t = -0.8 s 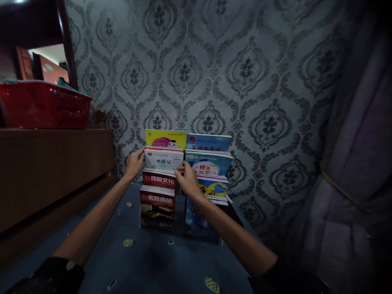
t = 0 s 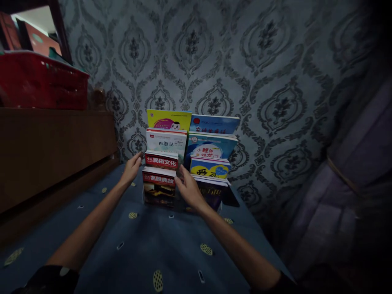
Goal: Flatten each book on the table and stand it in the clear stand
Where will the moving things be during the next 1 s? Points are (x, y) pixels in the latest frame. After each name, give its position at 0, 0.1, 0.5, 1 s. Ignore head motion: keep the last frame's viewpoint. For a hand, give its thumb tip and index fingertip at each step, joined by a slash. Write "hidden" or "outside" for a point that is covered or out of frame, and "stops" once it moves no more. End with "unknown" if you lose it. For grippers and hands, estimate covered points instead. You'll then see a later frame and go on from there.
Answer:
left hand: (142, 157)/(143, 151) (144, 159)/(145, 152) (149, 160)/(152, 153) (141, 165)/(147, 162)
right hand: (175, 176)/(177, 163) (172, 175)/(177, 162) (170, 175)/(173, 160) (171, 182)/(176, 172)

